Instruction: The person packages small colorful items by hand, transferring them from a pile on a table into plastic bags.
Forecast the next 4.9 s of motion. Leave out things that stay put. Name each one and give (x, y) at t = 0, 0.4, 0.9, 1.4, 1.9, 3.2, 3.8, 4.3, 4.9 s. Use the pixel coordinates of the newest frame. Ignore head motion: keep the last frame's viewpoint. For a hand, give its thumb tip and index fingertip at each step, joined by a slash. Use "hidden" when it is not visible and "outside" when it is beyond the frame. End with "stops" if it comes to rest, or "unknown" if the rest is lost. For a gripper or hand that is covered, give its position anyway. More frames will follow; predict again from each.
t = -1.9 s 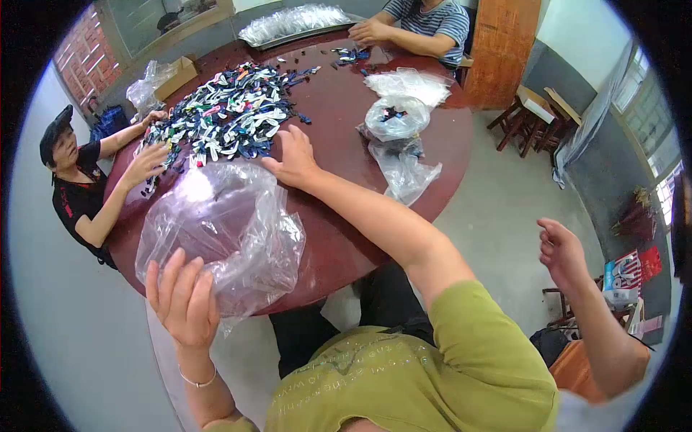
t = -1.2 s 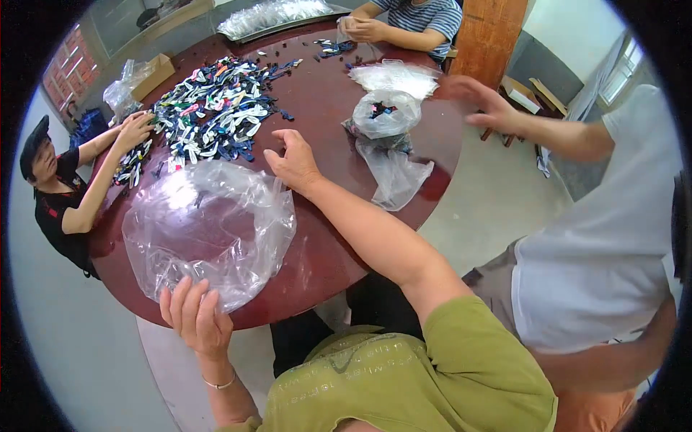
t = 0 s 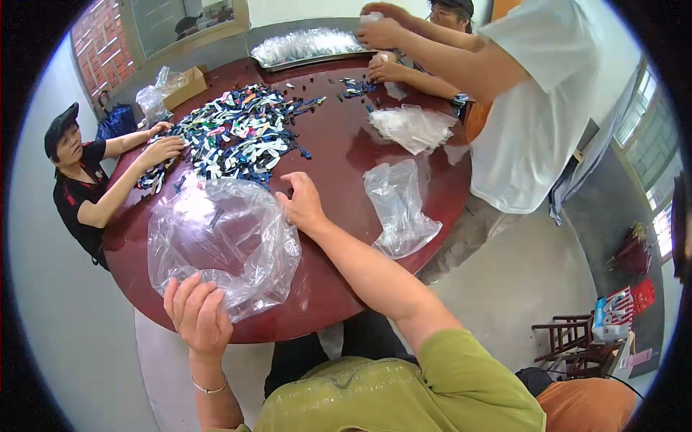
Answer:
large clear plastic bag: (224, 246) (230, 249) (231, 258) (231, 253) (243, 241) (236, 249) stops
heap of colorful hair clips: (240, 135) (240, 135) (240, 135) (240, 135) (240, 135) (240, 135) (259, 157) (250, 166) (263, 167)
left hand: (207, 303)/(215, 296) (214, 297)/(219, 289) (215, 308)/(222, 306) (207, 296)/(209, 294) (219, 296)/(219, 293) (207, 193)/(190, 188) (231, 153)/(206, 148) (229, 150)/(214, 142) (230, 147)/(219, 148)
right hand: (278, 195)/(284, 178) (278, 198)/(282, 182) (278, 195)/(283, 181) (277, 198)/(294, 167) (285, 163)/(271, 171) (307, 117)/(319, 118) (271, 114)/(293, 105) (238, 130)/(241, 123) (242, 114)/(268, 98)

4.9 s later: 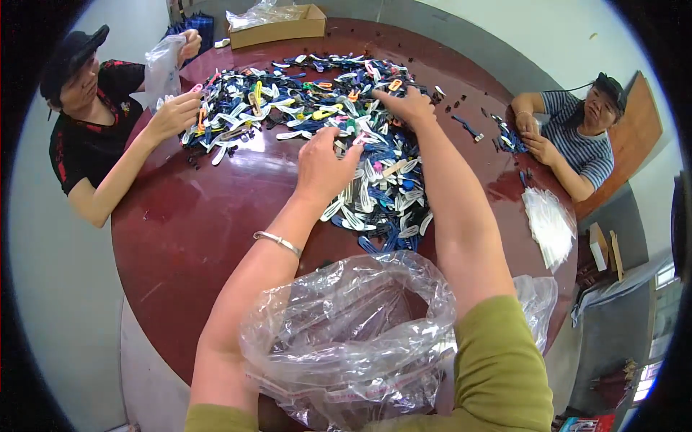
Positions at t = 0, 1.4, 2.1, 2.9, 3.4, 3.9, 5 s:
heap of colorful hair clips: (381, 186) (376, 195) (372, 193) (368, 200) (366, 201) (358, 206) (368, 212)
left hand: (359, 147)/(338, 135) (375, 139)/(374, 114) (336, 142)/(314, 128) (343, 126)/(345, 115) (338, 149)/(316, 136) (343, 154)/(337, 145) (313, 139)/(316, 143)
right hand: (376, 96)/(410, 91) (389, 140)/(387, 106) (417, 123)/(415, 137) (401, 148)/(385, 136) (348, 111)/(379, 105) (317, 138)/(357, 104) (368, 179)/(368, 151)

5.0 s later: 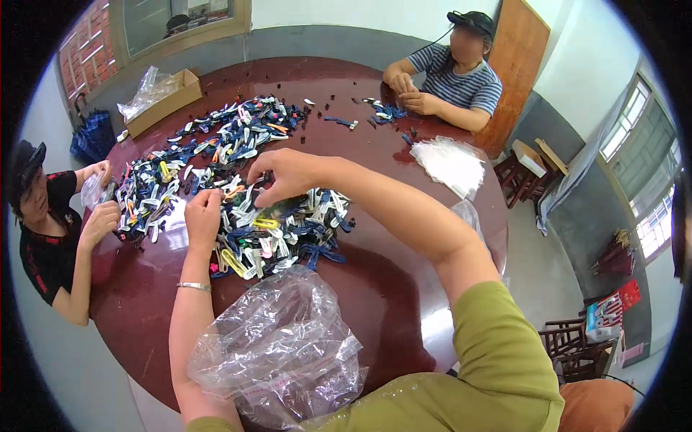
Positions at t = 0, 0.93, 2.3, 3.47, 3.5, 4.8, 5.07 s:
heap of colorful hair clips: (279, 229) (283, 227) (278, 233) (276, 245) (276, 243) (283, 230) (278, 231)
left hand: (215, 193)/(220, 194) (262, 196)/(252, 186) (237, 204)/(237, 195) (249, 205)/(243, 203) (248, 205)/(242, 203) (244, 208)/(244, 202) (252, 208)/(248, 197)
right hand: (262, 203)/(256, 183) (277, 184)/(288, 178) (268, 148)/(272, 143) (223, 167)/(226, 142) (224, 167)/(227, 142) (273, 146)/(286, 142) (260, 175)/(284, 180)

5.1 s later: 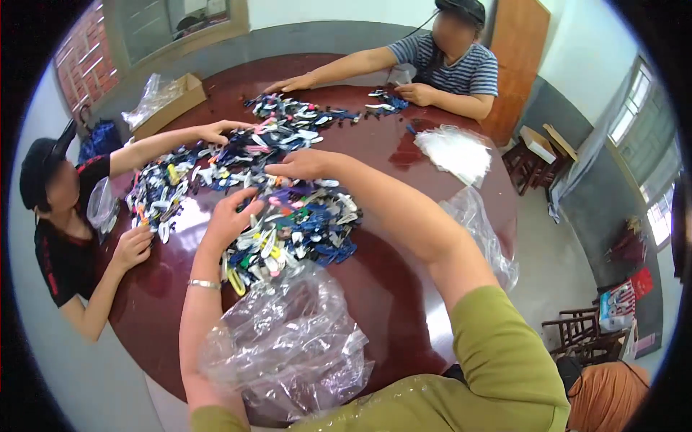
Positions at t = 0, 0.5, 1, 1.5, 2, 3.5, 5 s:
heap of colorful hair clips: (290, 225) (291, 238) (294, 239) stops
left hand: (263, 203)/(259, 193) (271, 206)/(272, 187) (271, 208)/(274, 199) (274, 209)/(275, 199) (271, 209)/(274, 200) (271, 210)/(274, 200) (263, 204)/(268, 196)
right hand: (269, 171)/(294, 175) (283, 205)/(286, 177) (286, 203)/(296, 179) (324, 160)/(338, 162) (316, 173)/(335, 165) (316, 173)/(334, 166) (309, 170)/(328, 168)

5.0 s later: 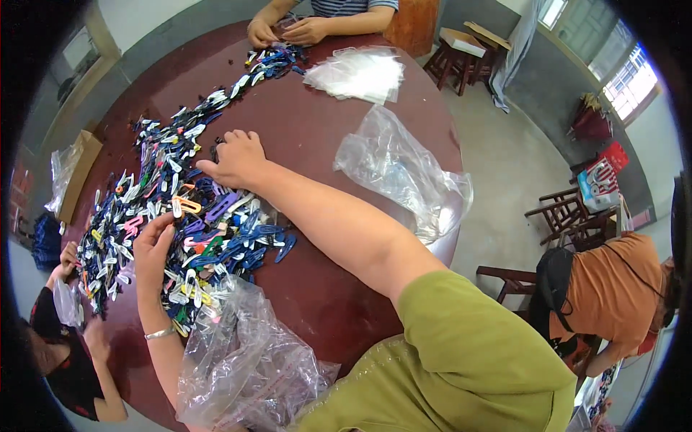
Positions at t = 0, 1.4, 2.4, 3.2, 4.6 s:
large clear plastic bag: (247, 362) (247, 362) (262, 400) outside outside
left hand: (169, 228)/(172, 217) (187, 212)/(184, 204) (239, 366)/(207, 315) outside outside
right hand: (199, 169)/(221, 154) (224, 160)/(217, 153) (283, 380)/(274, 376) outside (380, 191)/(382, 158)

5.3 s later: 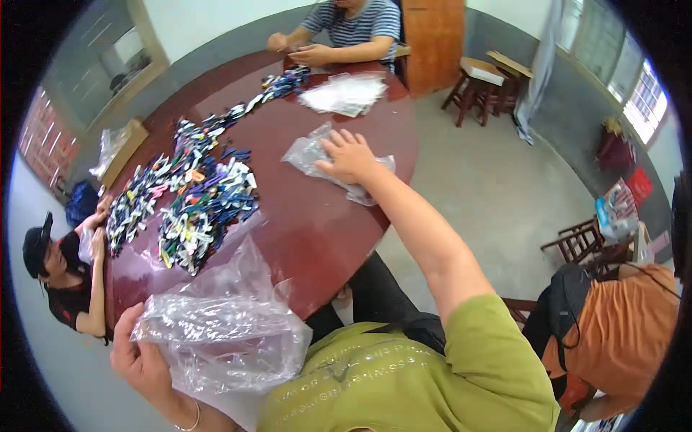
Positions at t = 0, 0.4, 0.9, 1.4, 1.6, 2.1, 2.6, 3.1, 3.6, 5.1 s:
large clear plastic bag: (224, 326) (237, 328) (244, 323) (253, 328) (268, 316) (279, 299) (289, 299) (292, 303) (299, 311) (316, 283)
left hand: (141, 329)/(136, 312) (148, 329)/(138, 313) (160, 333)/(149, 321) (151, 327)/(146, 316) (159, 304)/(154, 293) (177, 261)/(182, 253) (195, 248)/(202, 240) (205, 244)/(209, 237) (211, 249)/(219, 244) (244, 263)/(227, 194)
right hand: (317, 166)/(323, 141) (312, 166)/(302, 140) (313, 167)/(310, 151) (318, 170)/(315, 149) (319, 167)/(316, 140) (364, 131)/(361, 125) (440, 301)/(430, 315) (443, 308)/(427, 322) (432, 298)/(433, 300) (243, 230)/(231, 211)

